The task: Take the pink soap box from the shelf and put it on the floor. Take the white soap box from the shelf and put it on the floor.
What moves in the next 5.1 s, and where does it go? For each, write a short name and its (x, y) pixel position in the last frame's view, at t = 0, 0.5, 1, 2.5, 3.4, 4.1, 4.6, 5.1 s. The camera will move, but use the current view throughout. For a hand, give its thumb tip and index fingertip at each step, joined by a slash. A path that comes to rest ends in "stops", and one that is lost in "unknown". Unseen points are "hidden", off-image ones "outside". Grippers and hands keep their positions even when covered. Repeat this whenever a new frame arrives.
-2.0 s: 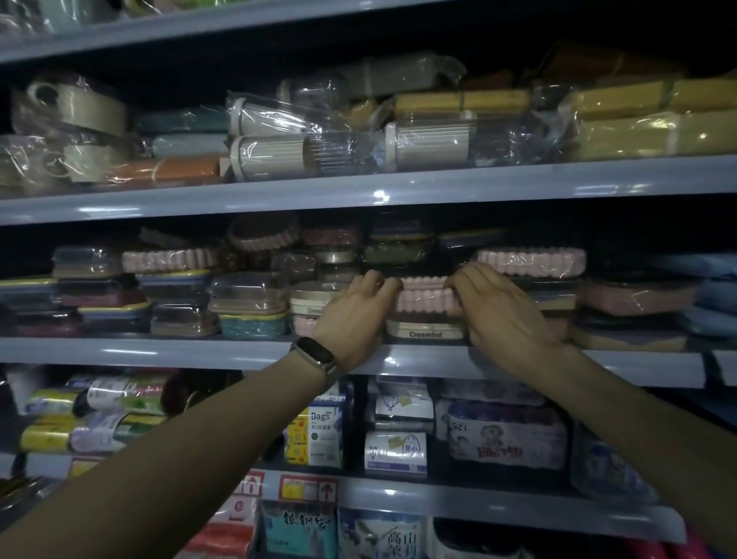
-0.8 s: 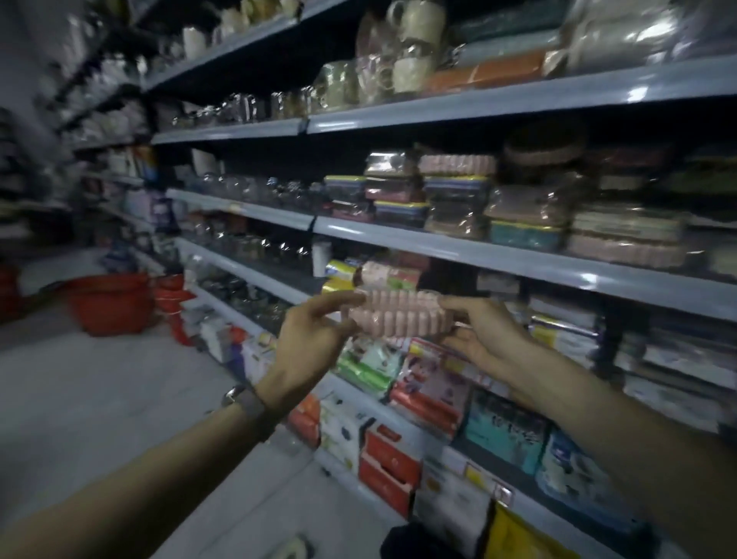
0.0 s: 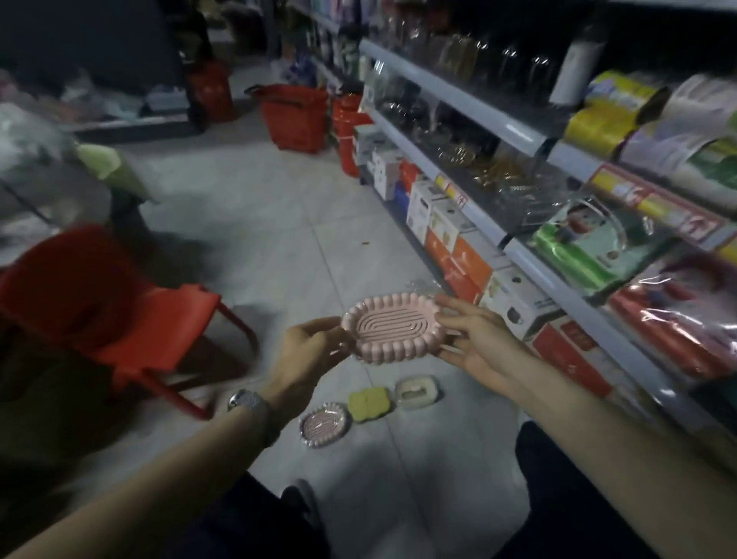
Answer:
pink ribbed soap box: (393, 327) (350, 368) (329, 385) (317, 412) (323, 417) stops
left hand: (345, 340)/(355, 329) (317, 383)/(325, 372) (300, 392)/(303, 387) (291, 420)/(291, 412) (394, 308)/(401, 307) outside unknown
right hand: (436, 318)/(431, 298) (376, 362)/(374, 351) (349, 385)/(345, 375) (338, 417)/(335, 410) (427, 311)/(427, 319) outside unknown

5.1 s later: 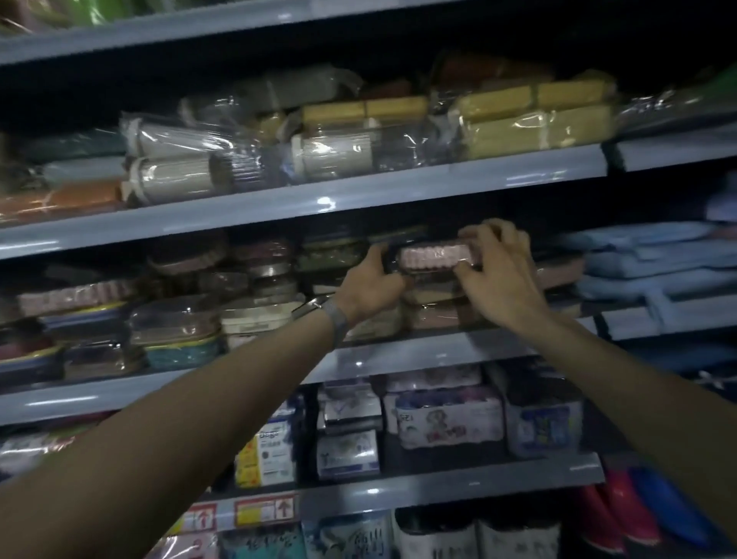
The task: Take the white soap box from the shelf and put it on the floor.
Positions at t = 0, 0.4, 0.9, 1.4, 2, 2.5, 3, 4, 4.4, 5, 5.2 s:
pink ribbed soap box: (435, 256) (444, 252) (442, 249) (383, 254) (184, 332) outside outside hidden outside outside outside
left hand: (412, 279)/(393, 250) (427, 276)/(408, 238) (417, 268)/(429, 252) (357, 263)/(356, 257) (152, 339)/(174, 328) outside outside unknown
right hand: (461, 265)/(464, 236) (470, 259)/(476, 233) (470, 252)/(469, 235) (423, 254)/(419, 236) (240, 320)/(235, 301) (2, 435)/(10, 416) outside outside outside outside outside

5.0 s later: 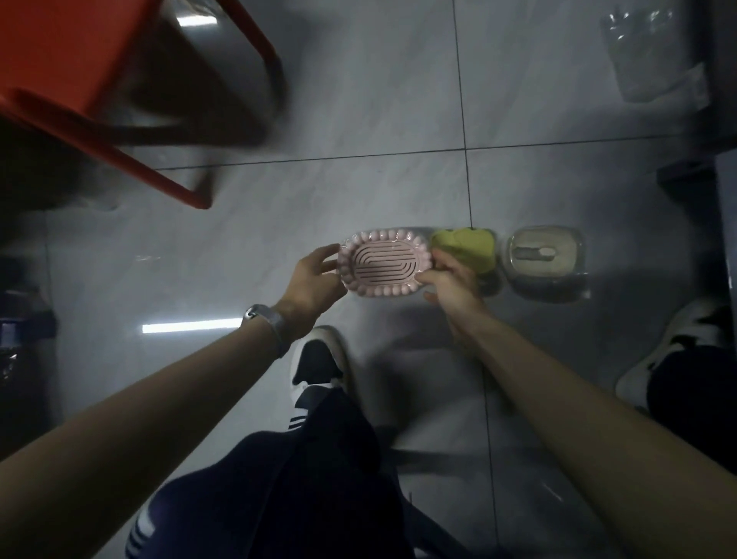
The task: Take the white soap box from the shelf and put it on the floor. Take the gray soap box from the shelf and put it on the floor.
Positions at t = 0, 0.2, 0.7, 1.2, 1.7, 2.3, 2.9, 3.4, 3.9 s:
left hand: (348, 287)/(344, 253) (339, 298)/(341, 254) (338, 299)/(334, 250) (365, 276)/(359, 253) outside unknown
right hand: (420, 281)/(414, 255) (416, 284)/(411, 258) (414, 287)/(413, 254) (455, 282)/(450, 271) outside unknown

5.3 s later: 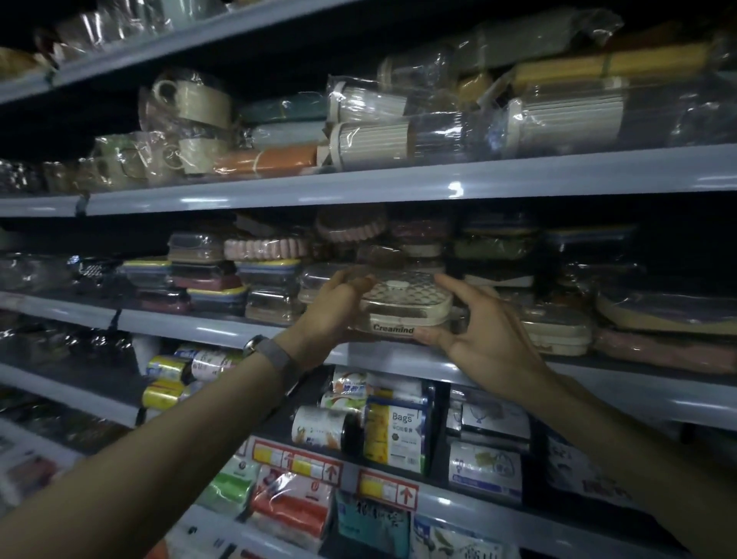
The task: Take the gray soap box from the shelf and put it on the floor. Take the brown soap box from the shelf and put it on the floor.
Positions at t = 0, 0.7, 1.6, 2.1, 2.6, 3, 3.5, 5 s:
white soap box with clear lid: (404, 305) (157, 473) outside outside outside outside outside outside
left hand: (371, 279)/(371, 279) (102, 467)/(112, 455) outside outside outside outside outside outside
right hand: (415, 334)/(434, 269) (195, 454)/(179, 460) outside outside outside outside outside outside

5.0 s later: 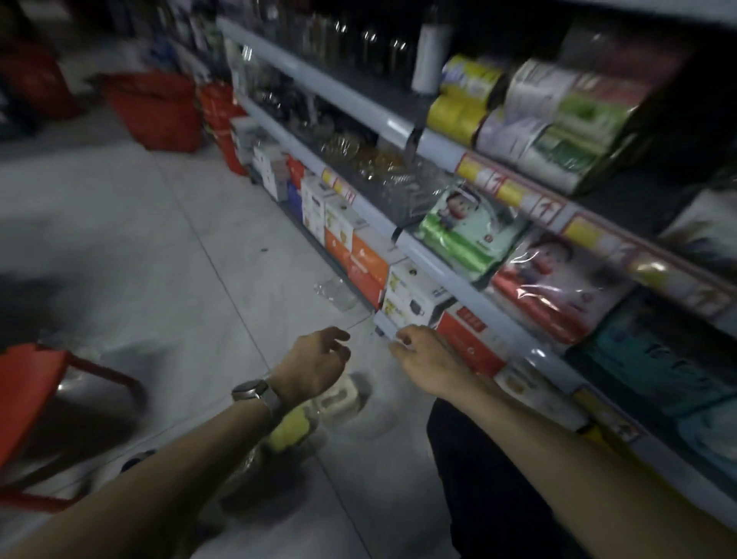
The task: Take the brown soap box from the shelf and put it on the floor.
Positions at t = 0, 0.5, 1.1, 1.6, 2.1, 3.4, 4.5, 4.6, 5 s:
white soap box with clear lid: hidden hidden hidden hidden hidden hidden outside outside (422, 361)
left hand: (343, 347)/(350, 335) (509, 258)/(500, 237) outside unknown
right hand: (390, 339)/(398, 331) (573, 265)/(564, 265) unknown

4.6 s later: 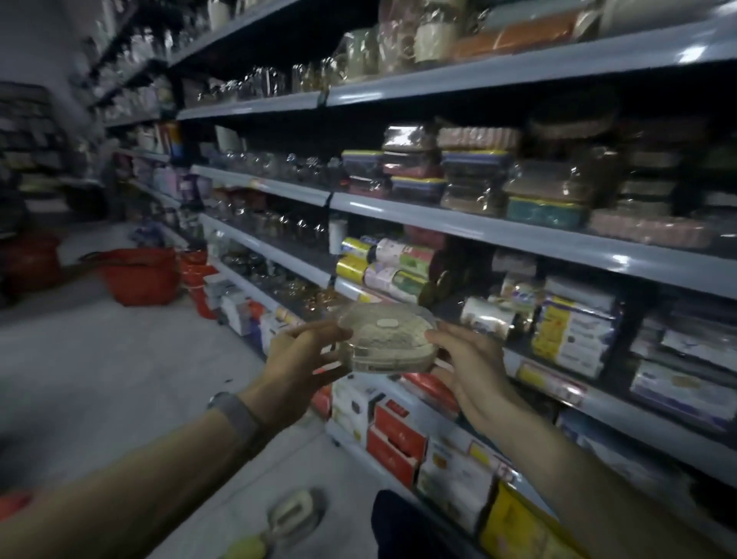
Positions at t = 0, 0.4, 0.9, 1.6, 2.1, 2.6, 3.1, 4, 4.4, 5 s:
white soap box with clear lid: (387, 337) (306, 400) (276, 457) (277, 463) (280, 484) (278, 493) (280, 496) (281, 477) (281, 477) hidden
left hand: (343, 336)/(349, 331) (269, 413)/(277, 403) (253, 472)/(255, 465) (256, 468)/(255, 467) (263, 494)/(258, 498) (262, 514)/(257, 513) (264, 513)/(259, 513) (287, 444)/(287, 440) (314, 373)/(313, 372) (446, 296)/(440, 294)
right hand: (426, 334)/(422, 327) (344, 392)/(341, 381) (307, 450)/(304, 440) (301, 466)/(300, 458) (296, 483)/(293, 474) (291, 495)/(288, 489) (293, 498)/(294, 493) (309, 438)/(311, 440) (335, 376)/(340, 371) (473, 305)/(476, 301)

